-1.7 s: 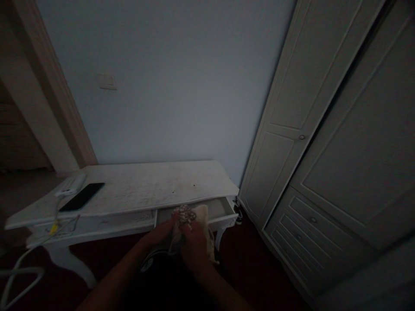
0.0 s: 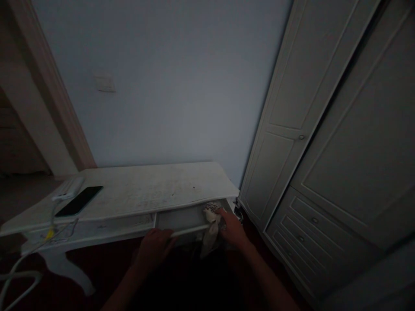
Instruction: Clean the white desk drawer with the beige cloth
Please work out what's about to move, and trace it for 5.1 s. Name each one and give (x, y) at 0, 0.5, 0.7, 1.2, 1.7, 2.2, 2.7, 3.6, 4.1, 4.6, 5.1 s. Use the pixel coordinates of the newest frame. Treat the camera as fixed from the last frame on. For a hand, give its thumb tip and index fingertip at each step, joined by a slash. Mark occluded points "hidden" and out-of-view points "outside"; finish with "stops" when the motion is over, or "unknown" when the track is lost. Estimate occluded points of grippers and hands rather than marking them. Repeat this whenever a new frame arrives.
beige patterned cloth: (212, 223) (188, 228) (187, 229) (208, 225) (182, 227) (183, 228) (203, 228) (182, 230) (193, 226) (218, 221) (182, 230)
left hand: (175, 238)/(173, 237) (171, 238)/(172, 237) (171, 237)/(171, 237) (176, 236)/(172, 235) (166, 241)/(172, 238) (166, 242)/(171, 240) (174, 237)/(171, 236) (167, 239)/(171, 238) (173, 237)/(172, 236) (175, 237)/(172, 235) (167, 241)/(172, 237)
right hand: (219, 227)/(214, 213) (185, 234)/(185, 220) (188, 235)/(186, 220) (208, 226)/(208, 214) (171, 258)/(170, 224) (173, 243)/(169, 225) (201, 236)/(195, 221) (176, 246)/(175, 228) (190, 243)/(188, 223) (213, 230)/(212, 217) (175, 247)/(173, 228)

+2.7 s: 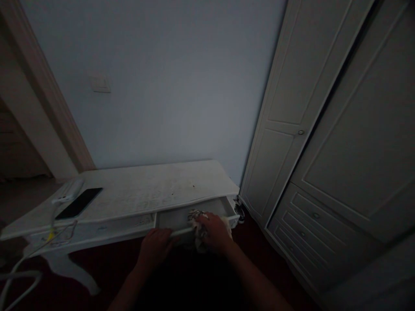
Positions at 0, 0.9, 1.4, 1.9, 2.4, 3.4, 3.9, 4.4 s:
beige patterned cloth: (204, 226) (182, 230) (193, 225) (218, 219) (182, 229) (213, 234) (217, 232) (222, 230)
left hand: (175, 237)/(172, 236) (168, 239)/(172, 238) (173, 236)/(172, 236) (175, 236)/(173, 234) (167, 241)/(173, 236) (175, 237)/(174, 235) (180, 235)/(176, 233) (184, 234)/(178, 236)
right hand: (201, 235)/(196, 220) (176, 246)/(175, 227) (191, 242)/(188, 222) (214, 228)/(212, 215) (176, 246)/(174, 228) (200, 245)/(208, 235) unknown

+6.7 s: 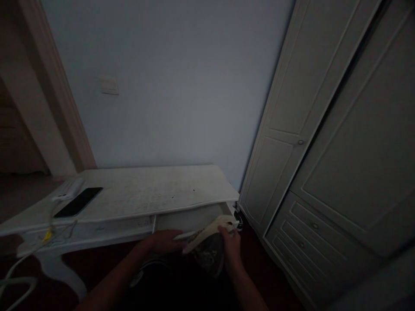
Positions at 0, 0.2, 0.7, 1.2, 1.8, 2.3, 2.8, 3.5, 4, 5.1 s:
beige patterned cloth: (210, 241) (228, 233) (214, 239) (220, 233) (235, 228) (221, 229) (211, 221) (222, 216) (197, 252) (185, 254)
left hand: (186, 242)/(185, 237) (181, 241)/(182, 237) (184, 239)/(182, 239) (184, 240)/(182, 238) (182, 241)/(181, 238) (183, 241)/(181, 237) (183, 241)/(183, 236) (177, 242)/(178, 238) (186, 248)/(187, 216) (207, 240)/(203, 231)
right hand: (220, 226)/(223, 224) (241, 219)/(242, 217) (208, 240)/(216, 233) (214, 236)/(222, 229) (228, 229)/(235, 224) (214, 236)/(220, 226) (200, 232)/(205, 220) (221, 223)/(226, 208) (173, 248)/(170, 228) (209, 236)/(215, 229)

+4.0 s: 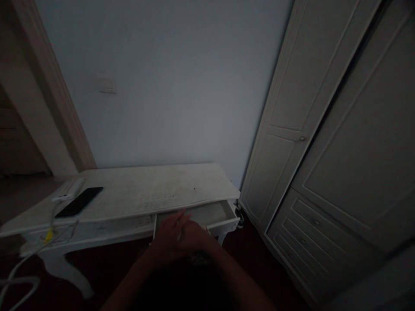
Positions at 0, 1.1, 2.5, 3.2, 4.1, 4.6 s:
beige patterned cloth: (198, 251) (186, 253) (214, 237) (176, 251) (198, 241) (204, 240)
left hand: (187, 246)/(188, 215) (208, 238)/(204, 229) (215, 233)/(213, 223) (169, 243)/(172, 236) (195, 240)/(193, 229) (204, 236)/(201, 228)
right hand: (174, 247)/(172, 227) (210, 234)/(216, 228) (217, 223)/(218, 225) (207, 235)/(217, 228) (211, 232)/(218, 227) (214, 227)/(217, 227)

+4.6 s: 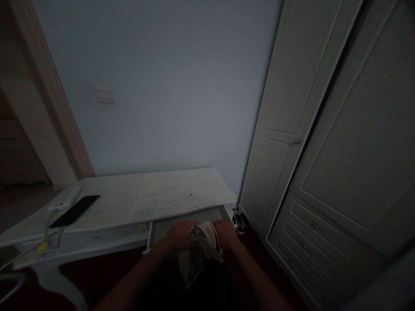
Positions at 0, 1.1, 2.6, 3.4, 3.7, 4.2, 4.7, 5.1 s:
beige patterned cloth: (200, 246) (193, 247) (177, 251) (152, 252) (186, 245) (162, 256) (206, 246) (207, 246)
left hand: (200, 242)/(198, 234) (184, 251)/(194, 234) (183, 267)/(187, 261) (152, 259)/(163, 253) (188, 253)/(193, 249) (156, 266)/(170, 254) (203, 241)/(205, 234) (209, 241)/(205, 234)
right hand: (212, 233)/(215, 232) (207, 240)/(215, 233) (203, 242)/(215, 234) (203, 243)/(215, 234) (203, 242)/(215, 233) (202, 243)/(215, 234) (213, 234)/(215, 233) (214, 234)/(213, 231)

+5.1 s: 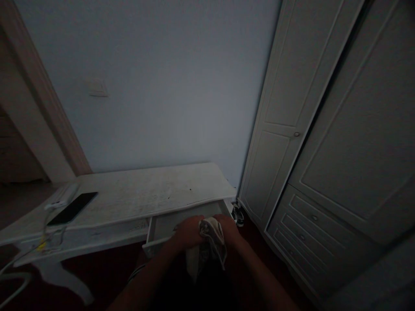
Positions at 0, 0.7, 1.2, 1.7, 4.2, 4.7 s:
beige patterned cloth: (207, 239) (198, 232) (217, 224) (215, 233) (230, 229) (212, 244)
left hand: (209, 235)/(205, 228) (191, 225)/(193, 220) (179, 244)/(177, 238) stops
right hand: (213, 227)/(213, 224) (203, 238)/(199, 222) (225, 233)/(219, 220) (212, 257)/(211, 242) (222, 230)/(227, 223) (202, 248)/(211, 237)

